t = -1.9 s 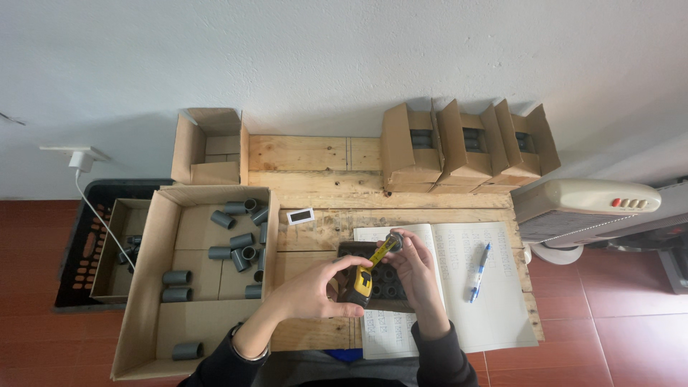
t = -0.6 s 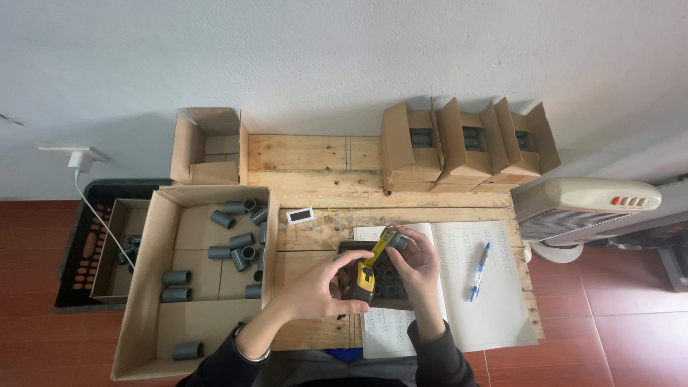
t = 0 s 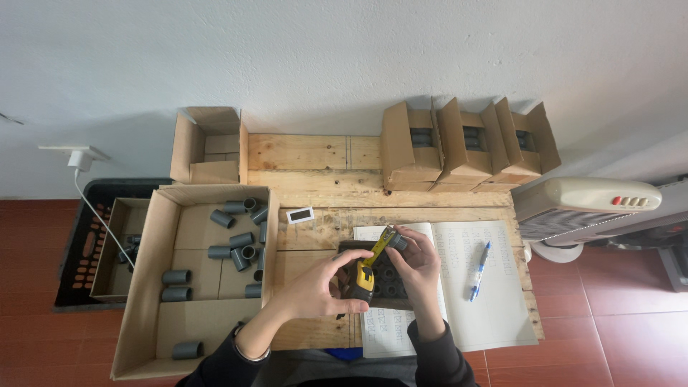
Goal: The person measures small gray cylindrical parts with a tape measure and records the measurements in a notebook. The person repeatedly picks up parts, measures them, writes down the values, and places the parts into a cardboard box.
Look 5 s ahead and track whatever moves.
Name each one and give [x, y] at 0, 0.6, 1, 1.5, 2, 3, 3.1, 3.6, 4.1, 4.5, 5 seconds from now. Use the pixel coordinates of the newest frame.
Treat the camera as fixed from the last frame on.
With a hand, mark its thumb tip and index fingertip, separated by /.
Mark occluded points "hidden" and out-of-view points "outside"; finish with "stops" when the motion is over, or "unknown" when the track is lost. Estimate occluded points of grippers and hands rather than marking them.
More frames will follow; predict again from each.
yellow and black tape measure: [362, 282] [362, 281] [361, 280] [361, 281] [361, 281] [361, 282] [361, 282] [361, 281] [322, 248] [314, 272] [311, 274]
left hand: [369, 308]/[375, 256] [368, 308]/[374, 256] [368, 308]/[374, 257] [369, 308]/[375, 257] [368, 307]/[375, 257] [369, 307]/[374, 258] [369, 308]/[375, 258] [366, 308]/[375, 258] [339, 261]/[324, 224] [313, 270]/[318, 276] [332, 248]/[335, 242]
right hand: [388, 251]/[399, 233] [388, 250]/[398, 233] [388, 250]/[398, 232] [394, 244]/[397, 223] [388, 248]/[402, 230] [387, 248]/[399, 232] [387, 248]/[399, 232] [388, 247]/[400, 232] [406, 239]/[412, 224] [396, 240]/[402, 223] [409, 251]/[411, 238]

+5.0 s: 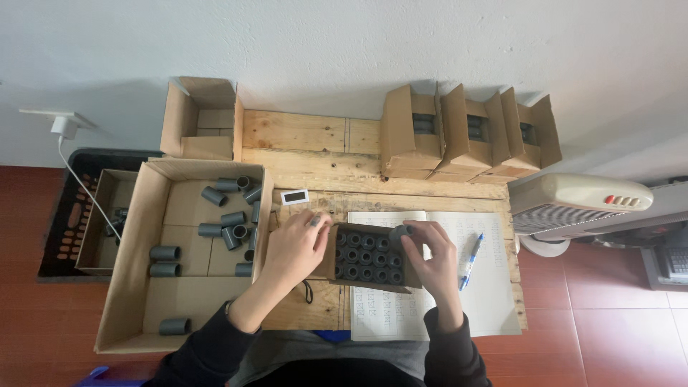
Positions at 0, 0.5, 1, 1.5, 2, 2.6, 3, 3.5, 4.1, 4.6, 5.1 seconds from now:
blue and white pen: [472, 261] [472, 261] [472, 261] [472, 261] [472, 261] [487, 259] [535, 268] [526, 274] [515, 271] [468, 265] [477, 267]
left hand: [325, 230]/[328, 224] [379, 250]/[380, 253] [376, 248]/[379, 252] [374, 248]/[378, 251] [378, 248]/[378, 249] [349, 226]/[354, 217] [351, 232]/[361, 222] [350, 232]/[362, 221] [351, 236]/[362, 226] [351, 237]/[361, 227] [347, 233]/[352, 225]
right hand: [403, 238]/[406, 225] [403, 251]/[403, 243] [396, 252]/[399, 245] [396, 251]/[400, 246] [418, 237]/[415, 232] [491, 253]/[482, 243] [518, 254]/[516, 249] [510, 260]/[505, 266] [503, 254]/[506, 251] [483, 263]/[466, 250] [489, 265]/[481, 250]

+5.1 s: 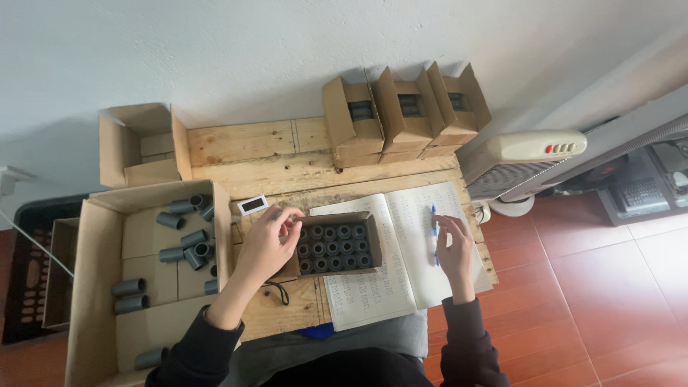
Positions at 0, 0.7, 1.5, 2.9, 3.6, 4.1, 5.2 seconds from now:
small cardboard box full of couplings: [337, 245] [337, 245] [338, 247] [299, 159] [306, 138] stops
small open cardboard box: [145, 146] [145, 146] [145, 146] [145, 146] [145, 146] [152, 139] [326, 230]
left hand: [298, 225]/[301, 216] [310, 275]/[299, 252] [313, 258]/[309, 218] [275, 326]/[277, 297] [171, 233]/[172, 224] [103, 159]/[111, 162] [329, 260]/[328, 236]
right hand: [444, 229]/[434, 216] [425, 237]/[421, 229] [353, 250]/[358, 223] [277, 192]/[291, 159] [285, 203]/[284, 176] [351, 245]/[341, 242] [362, 244]/[353, 226]

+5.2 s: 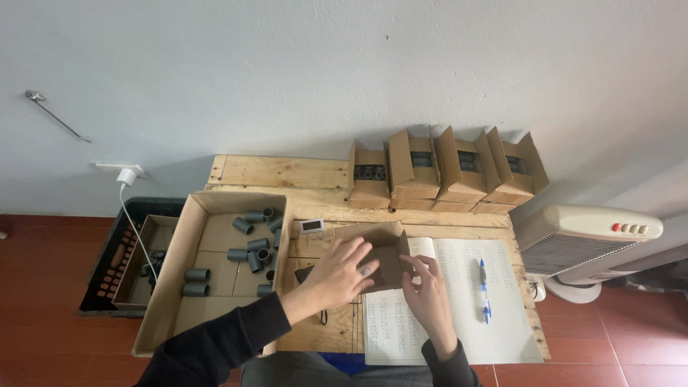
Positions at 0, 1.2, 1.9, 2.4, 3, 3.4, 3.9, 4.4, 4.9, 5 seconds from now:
yellow and black tape measure: [304, 275] [304, 275] [304, 275] [311, 276] [319, 277] [313, 252] [327, 267] stops
gray pipe coupling: [262, 255] [262, 255] [260, 252] [346, 266] [377, 246] [385, 244] [380, 245] stops
left hand: [373, 284]/[375, 262] [336, 298]/[340, 276] [246, 263]/[258, 244] [337, 279]/[335, 253] [335, 290]/[307, 269] [325, 276]/[318, 234] [338, 295]/[351, 250] [339, 296]/[354, 260] stops
right hand: [406, 275]/[400, 258] [414, 279]/[418, 264] [397, 272]/[394, 256] [347, 275]/[344, 251] [365, 254]/[375, 241] [375, 254]/[383, 238] stops

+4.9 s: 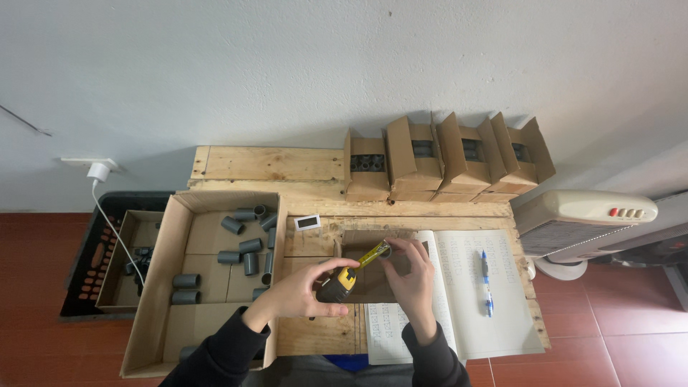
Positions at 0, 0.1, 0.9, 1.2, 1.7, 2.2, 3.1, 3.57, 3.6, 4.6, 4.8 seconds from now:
right hand: [382, 259]/[386, 240] [382, 258]/[387, 240] [378, 257]/[385, 236] [381, 257]/[385, 235] [381, 257]/[385, 235] [381, 257]/[385, 236] [381, 257]/[384, 236] [401, 251]/[384, 232] stops

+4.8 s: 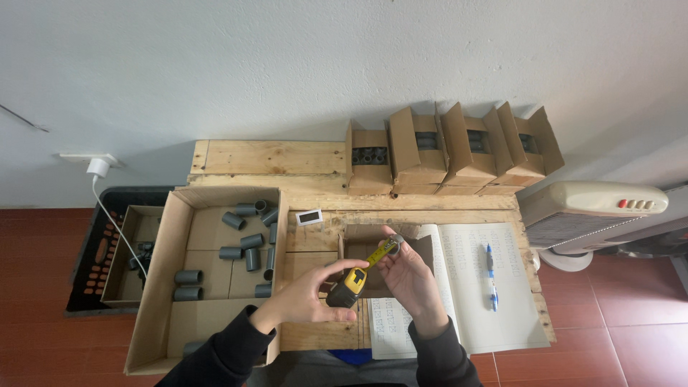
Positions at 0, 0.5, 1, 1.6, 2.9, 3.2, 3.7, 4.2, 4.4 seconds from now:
yellow and black tape measure: [347, 288] [347, 288] [356, 292] [354, 289] [349, 285] [324, 255] [319, 283] hidden hidden
gray pipe coupling: [393, 245] [394, 243] [394, 235] [392, 240] [393, 238] [396, 237] [387, 244] [356, 279] [353, 284]
left hand: [357, 319]/[371, 269] [356, 320]/[370, 267] [359, 320]/[372, 267] [359, 316]/[370, 263] [355, 314]/[365, 261] [336, 273]/[329, 233] [325, 299]/[315, 278] [341, 306]/[351, 238] [339, 299]/[349, 245]
right hand: [403, 246]/[385, 229] [402, 245]/[391, 224] [394, 247]/[401, 232] [390, 252]/[401, 237] [391, 250]/[400, 235] [405, 243]/[404, 226] [397, 242]/[388, 233] [354, 277]/[358, 267] [354, 276]/[355, 282]

